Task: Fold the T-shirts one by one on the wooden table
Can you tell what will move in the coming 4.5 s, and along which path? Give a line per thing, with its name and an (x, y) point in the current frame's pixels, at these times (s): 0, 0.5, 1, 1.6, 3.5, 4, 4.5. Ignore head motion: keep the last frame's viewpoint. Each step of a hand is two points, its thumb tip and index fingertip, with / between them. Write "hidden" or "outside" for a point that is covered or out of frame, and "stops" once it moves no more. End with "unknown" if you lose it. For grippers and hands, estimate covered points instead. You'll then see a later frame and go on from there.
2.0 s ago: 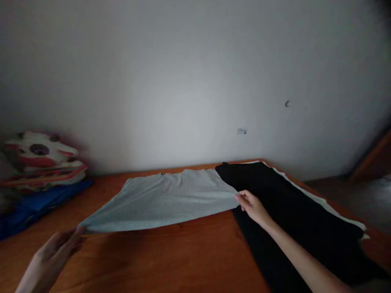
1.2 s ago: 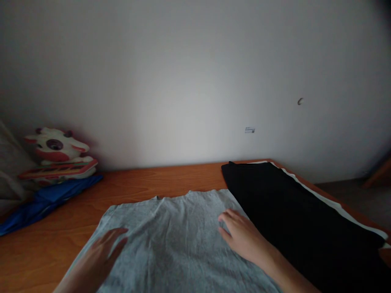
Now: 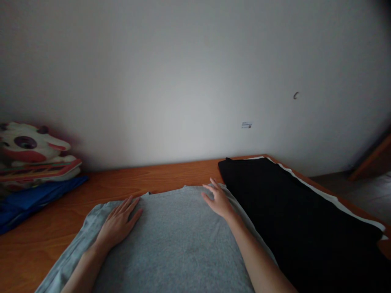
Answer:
grey T-shirt: (169, 247) (169, 247) (169, 247) (169, 247) (176, 229) (195, 231) (276, 222)
left hand: (137, 211)/(136, 199) (148, 211)/(148, 199) (155, 217)/(155, 205) (155, 217)/(156, 205) unknown
right hand: (204, 193)/(204, 185) (201, 195)/(199, 188) (198, 201)/(196, 192) (198, 200)/(196, 193) (209, 193)/(218, 190) (224, 207)/(225, 200) (347, 228)/(358, 234)

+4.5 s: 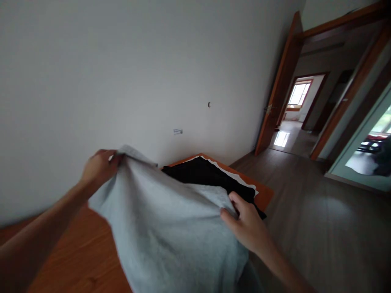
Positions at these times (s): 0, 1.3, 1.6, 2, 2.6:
grey T-shirt: (171, 232) (206, 216) stops
left hand: (120, 152)/(117, 155) (53, 292)/(60, 269) outside/(6, 291) unknown
right hand: (223, 208)/(227, 210) (108, 243)/(104, 241) (81, 261)/(86, 256) (74, 272)/(85, 265) (74, 263)/(86, 259)

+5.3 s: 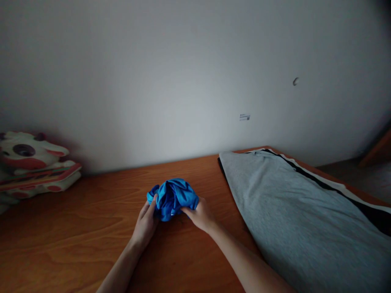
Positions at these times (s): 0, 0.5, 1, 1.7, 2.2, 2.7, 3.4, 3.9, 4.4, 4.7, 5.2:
blue marathon T-shirt: (173, 199) (171, 199) (170, 200) (169, 219) (169, 219) (171, 225) (170, 218) (172, 224) (177, 234) stops
left hand: (156, 198)/(160, 193) (126, 197)/(133, 193) (164, 207)/(158, 193) unknown
right hand: (180, 205)/(178, 202) (212, 183)/(208, 182) (201, 185)/(201, 184) (202, 182)/(204, 190) (211, 180)/(211, 177) (190, 200)/(199, 209) (212, 178)/(210, 182) (196, 192)/(196, 181) (193, 195)/(199, 197) (189, 206)/(190, 195) (186, 210)/(187, 199)

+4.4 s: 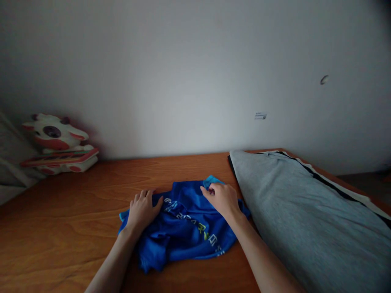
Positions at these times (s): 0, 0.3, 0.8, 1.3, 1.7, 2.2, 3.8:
blue marathon T-shirt: (183, 224) (182, 223) (182, 223) (187, 226) (192, 229) (186, 217) (179, 212)
left hand: (161, 196)/(157, 191) (157, 191)/(157, 193) (153, 196)/(138, 197) unknown
right hand: (202, 189)/(207, 192) (197, 199)/(198, 188) (194, 203)/(195, 192) (181, 203)/(188, 195) (183, 207)/(182, 207) (197, 186)/(193, 185) (219, 179)/(216, 174)

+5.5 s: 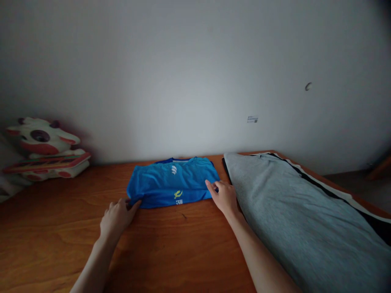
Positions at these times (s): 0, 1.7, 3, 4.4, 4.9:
blue marathon T-shirt: (174, 184) (176, 193) (166, 204) (175, 220) (174, 235)
left hand: (141, 199)/(130, 202) (152, 192)/(145, 185) (146, 197)/(138, 196) (157, 207)/(151, 210) (113, 207)/(124, 198)
right hand: (208, 183)/(211, 188) (211, 186)/(213, 180) (210, 185)/(208, 185) (201, 198)/(205, 196) (219, 197)/(208, 197)

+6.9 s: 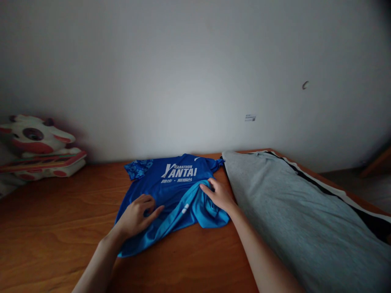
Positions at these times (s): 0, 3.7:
blue marathon T-shirt: (172, 199) (173, 241)
left hand: (163, 208)/(153, 217) (100, 261)/(103, 237)
right hand: (201, 185)/(206, 191) (244, 215)/(243, 211)

